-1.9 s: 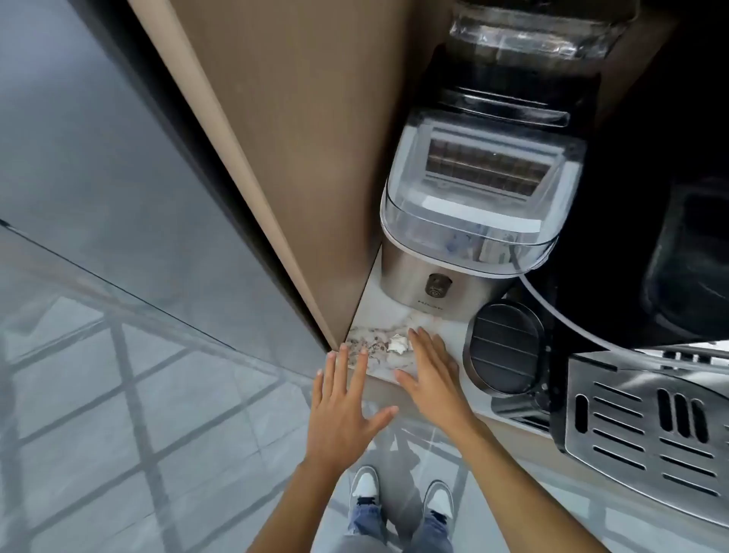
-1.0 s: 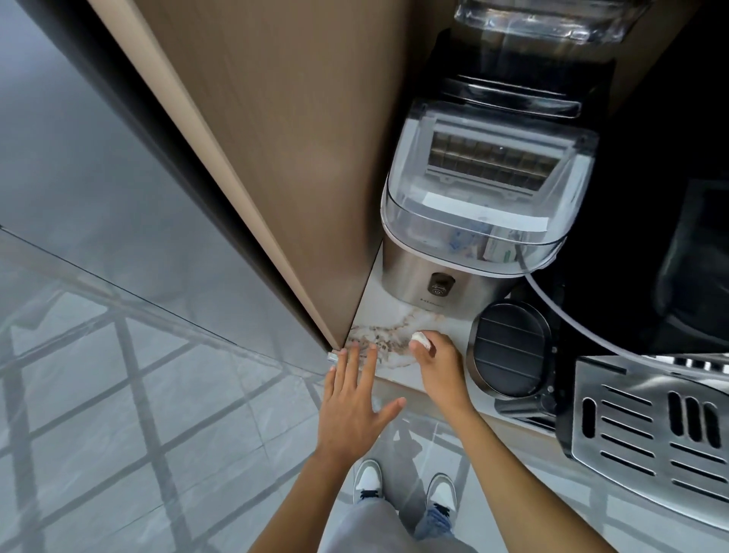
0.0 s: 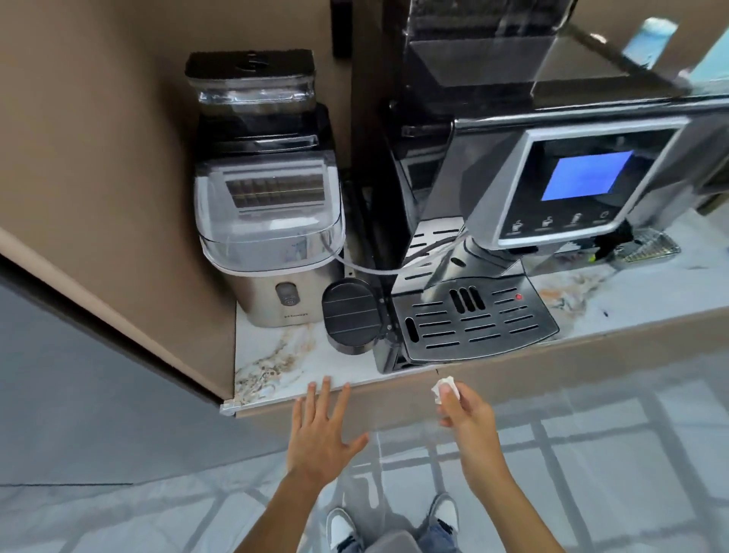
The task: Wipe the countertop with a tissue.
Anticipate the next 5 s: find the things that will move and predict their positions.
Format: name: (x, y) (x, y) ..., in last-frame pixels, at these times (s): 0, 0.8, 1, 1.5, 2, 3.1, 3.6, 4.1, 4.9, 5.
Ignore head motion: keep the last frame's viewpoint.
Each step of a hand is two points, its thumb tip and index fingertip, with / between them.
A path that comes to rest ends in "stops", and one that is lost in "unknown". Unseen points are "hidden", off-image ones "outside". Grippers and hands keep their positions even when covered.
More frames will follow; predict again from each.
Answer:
crumpled white tissue: (445, 389) (591, 366) (616, 365) (703, 368) outside outside outside outside outside outside
left hand: (368, 433)/(342, 394) (460, 418)/(425, 395) (486, 414)/(450, 387) (566, 403)/(531, 371) (615, 389)/(598, 353) (712, 343)/(695, 311) outside/(704, 283) (721, 302)/(692, 279) outside/(695, 281) outside/(694, 279)
right hand: (442, 384)/(429, 391) (589, 362)/(576, 369) (612, 362)/(601, 368) (705, 364)/(687, 362) outside outside outside outside outside outside

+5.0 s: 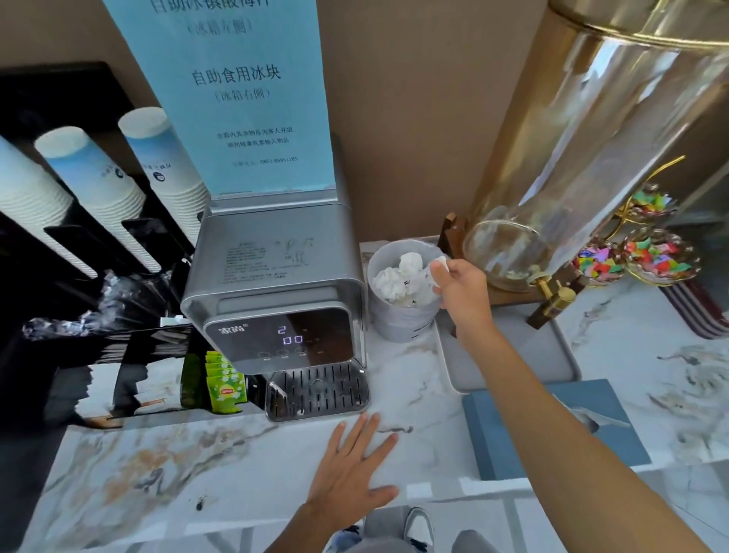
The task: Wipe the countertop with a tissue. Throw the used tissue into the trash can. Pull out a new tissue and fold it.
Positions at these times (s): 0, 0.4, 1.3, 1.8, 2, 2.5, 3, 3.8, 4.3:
crumpled white tissue: (437, 267) (435, 271) (430, 292) (430, 292) (430, 292) (430, 292) (430, 292) hidden hidden
white tissue sheet: (592, 420) (592, 420) (592, 420) (592, 420) (592, 420) (542, 418) (532, 399) (350, 415) (333, 419)
left hand: (395, 498)/(388, 441) (393, 497)/(388, 441) (393, 498)/(390, 442) (390, 495)/(387, 442) (383, 496)/(377, 446) (359, 486)/(337, 457) (347, 485)/(331, 459) (320, 506)/(306, 463) (325, 450)/(297, 402)
right hand: (434, 262)/(432, 268) (431, 272)/(433, 272) (450, 300)/(466, 278) (535, 387)/(552, 351) (553, 414)/(560, 384) (564, 409)/(565, 410) (538, 354)/(535, 359) (381, 364)/(382, 377) (367, 370)/(370, 383)

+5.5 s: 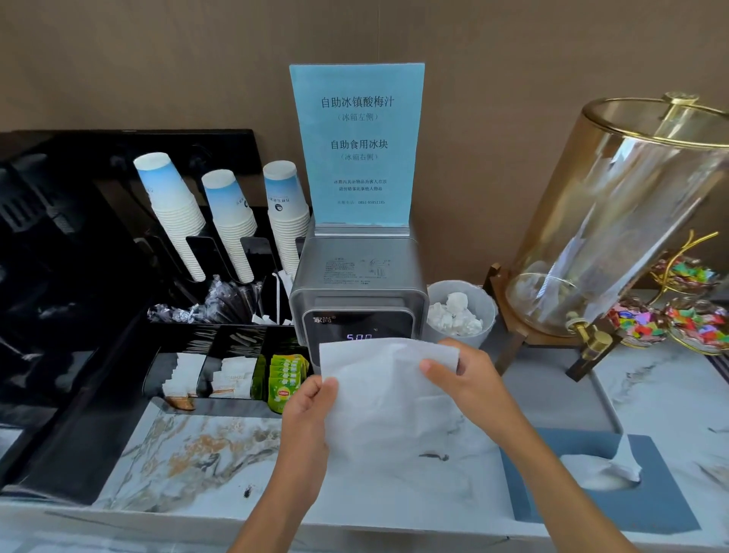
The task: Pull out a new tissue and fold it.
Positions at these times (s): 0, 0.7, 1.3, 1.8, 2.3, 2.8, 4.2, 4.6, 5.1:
white tissue sheet: (387, 399) (384, 392) (384, 411) (383, 410) (382, 402) (380, 404) (324, 454) (243, 515) (227, 532)
left hand: (340, 379)/(345, 387) (338, 394)/(349, 399) (327, 408)/(332, 405) (323, 402)/(325, 397) (325, 400)/(327, 389) (316, 394)/(319, 399) (281, 453)/(282, 452) (206, 519)/(202, 531) outside
right hand: (421, 360)/(421, 363) (424, 378)/(432, 389) (443, 383)/(448, 371) (442, 385)/(439, 378) (441, 379)/(441, 379) (439, 372)/(441, 376) (358, 401)/(361, 410) (274, 452)/(291, 462) (245, 458)/(269, 465)

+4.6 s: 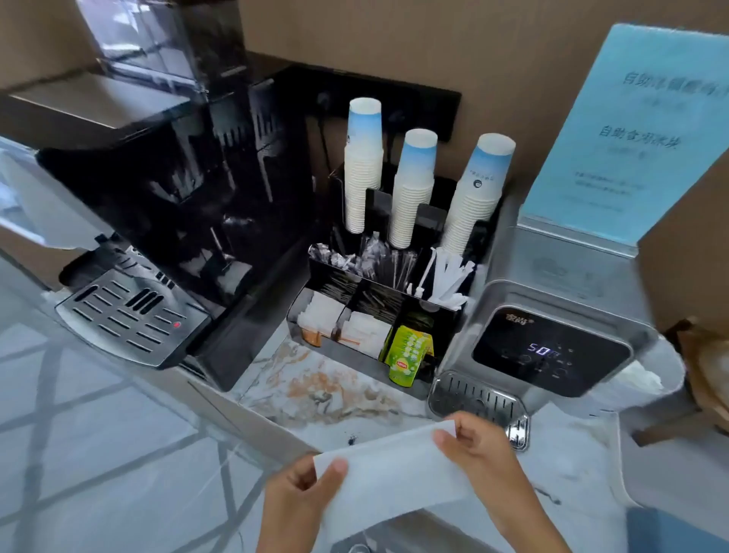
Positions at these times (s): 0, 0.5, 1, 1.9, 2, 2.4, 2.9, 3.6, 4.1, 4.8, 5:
white tissue sheet: (392, 477) (360, 479) (376, 476) (356, 450) (353, 449) (352, 452) (345, 459) (347, 445) (344, 450) (335, 464) (332, 468)
left hand: (351, 462)/(347, 470) (317, 493)/(322, 497) (343, 498)/(348, 517) (327, 476)/(332, 484) (325, 472)/(330, 485) (321, 477)/(325, 488) (314, 490)/(297, 492) (319, 461)/(327, 448) (308, 481)/(335, 449) (314, 486)/(339, 454) (311, 486)/(335, 457)
right hand: (431, 431)/(439, 446) (387, 420)/(399, 433) (390, 421)/(406, 425) (366, 400)/(367, 402) (363, 400)/(365, 401) (362, 409)/(364, 404) (365, 426)/(355, 416) (355, 459)/(346, 422) (350, 467)/(342, 428) (340, 487)/(329, 445) (337, 494)/(325, 451)

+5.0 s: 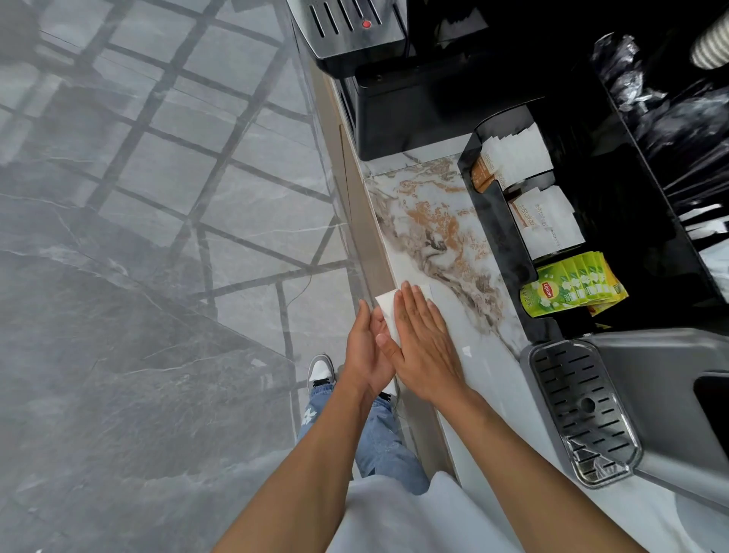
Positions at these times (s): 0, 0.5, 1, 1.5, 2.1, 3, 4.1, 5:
white tissue sheet: (394, 307) (387, 306) (388, 302) (385, 300) (367, 313) (402, 306) (610, 496) outside
left hand: (367, 301)/(403, 301) (361, 306)/(399, 302) (376, 312)/(401, 306) (375, 315)/(397, 311) (359, 309)/(384, 303) (372, 289)/(411, 286) (563, 451)/(571, 478) outside
right hand: (381, 329)/(400, 289) (370, 334)/(387, 292) (361, 334)/(377, 298) (359, 336)/(373, 297) (361, 323)/(379, 278) (417, 302)/(419, 295) (615, 519)/(622, 495) outside

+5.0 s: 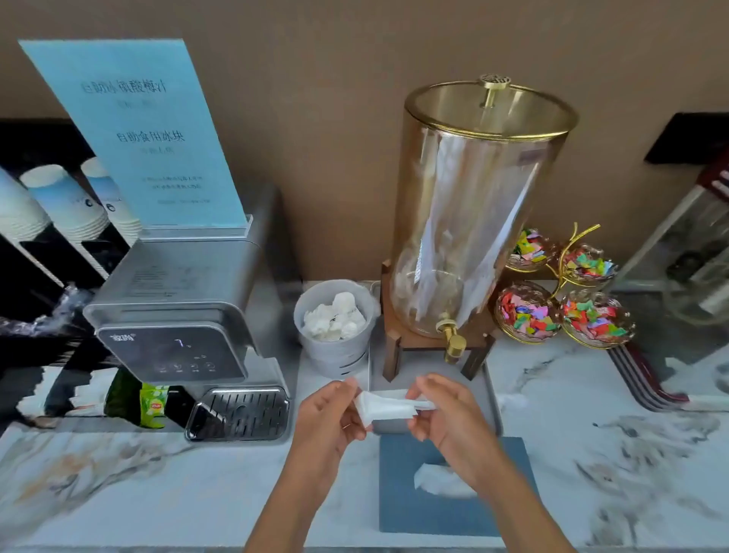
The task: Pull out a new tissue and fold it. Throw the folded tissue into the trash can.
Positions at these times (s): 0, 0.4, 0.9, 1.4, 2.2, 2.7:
white tissue sheet: (390, 407) (391, 393) (356, 380) (340, 332) (335, 308) (335, 304)
left hand: (356, 384)/(365, 397) (363, 399)/(354, 394) (326, 376)/(324, 381) (304, 357)/(315, 359) (309, 353)/(318, 352) (313, 348)/(324, 349)
right hand: (411, 381)/(411, 398) (397, 389)/(401, 367) (377, 371)/(368, 375) (361, 335)/(358, 346) (352, 307)/(356, 319) (351, 303)/(360, 315)

